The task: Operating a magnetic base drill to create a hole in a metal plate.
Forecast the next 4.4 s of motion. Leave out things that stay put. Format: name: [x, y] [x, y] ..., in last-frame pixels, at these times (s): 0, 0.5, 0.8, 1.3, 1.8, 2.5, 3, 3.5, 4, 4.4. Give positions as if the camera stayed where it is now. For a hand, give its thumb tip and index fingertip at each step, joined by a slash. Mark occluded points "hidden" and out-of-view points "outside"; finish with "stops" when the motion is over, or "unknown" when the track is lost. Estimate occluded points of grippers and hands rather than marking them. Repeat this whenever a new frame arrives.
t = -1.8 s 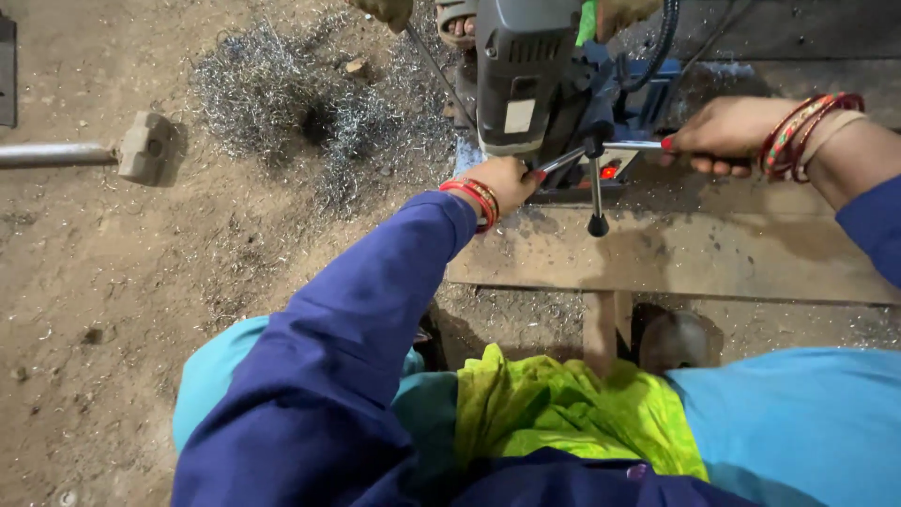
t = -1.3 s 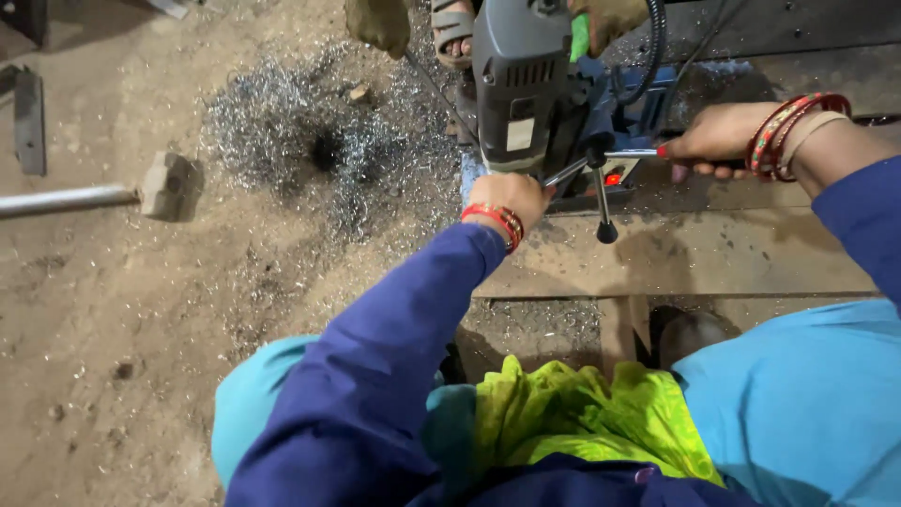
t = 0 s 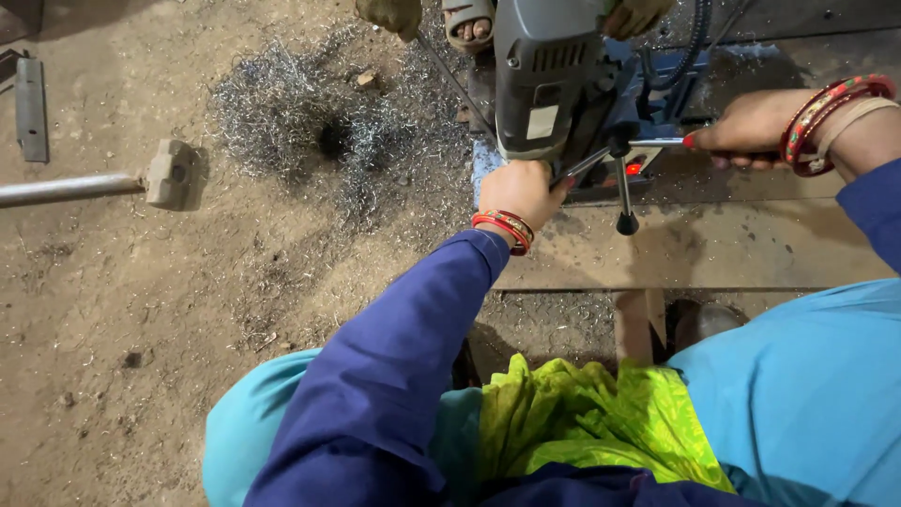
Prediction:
left hand: [572, 182]/[540, 190] [573, 183]/[541, 193] [571, 182]/[539, 193] [573, 178]/[542, 183] [576, 178]/[547, 183] [571, 182]/[542, 191] [574, 184]/[543, 192] [572, 183]/[543, 191] [567, 185]/[552, 180] [574, 207]/[572, 184]

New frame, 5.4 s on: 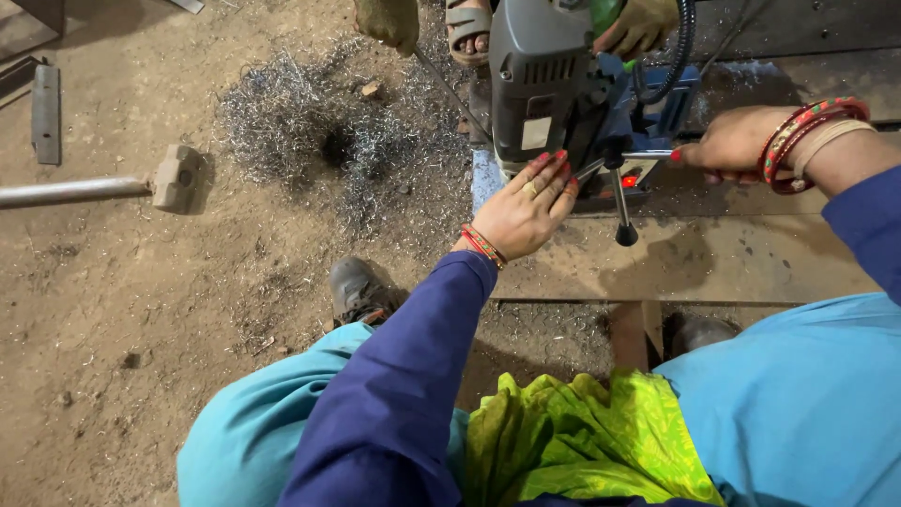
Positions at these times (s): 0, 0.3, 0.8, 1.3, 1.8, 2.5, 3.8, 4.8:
left hand: [554, 209]/[570, 179] [556, 204]/[574, 173] [560, 207]/[581, 169] [559, 283]/[593, 248] [545, 234]/[553, 187] [537, 205]/[529, 189] [550, 194]/[533, 203] [549, 197]/[533, 204]

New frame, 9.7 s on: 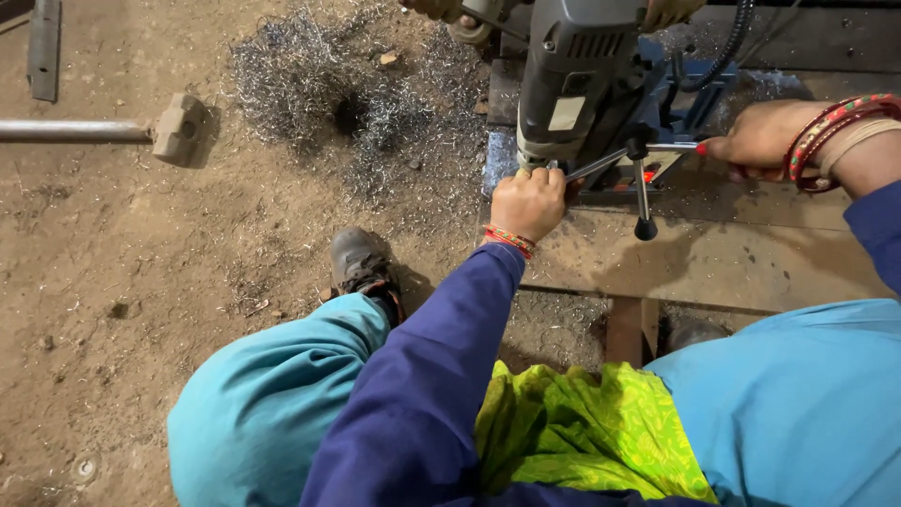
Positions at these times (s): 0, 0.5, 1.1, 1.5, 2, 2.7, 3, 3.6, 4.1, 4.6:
left hand: [555, 181]/[549, 187] [553, 182]/[550, 187] [554, 182]/[551, 185] [554, 180]/[550, 186] [553, 180]/[550, 185] [553, 181]/[550, 185] [553, 182]/[549, 185] [584, 178]/[550, 188] [590, 174]/[555, 182] [590, 172]/[555, 181]
right hand: [703, 150]/[744, 177] [703, 150]/[743, 178] [704, 149]/[744, 176] [702, 149]/[744, 176] [704, 147]/[744, 174] [703, 147]/[743, 172] [700, 149]/[743, 173] [739, 115]/[727, 163] [665, 178]/[642, 193] [648, 179]/[639, 210]

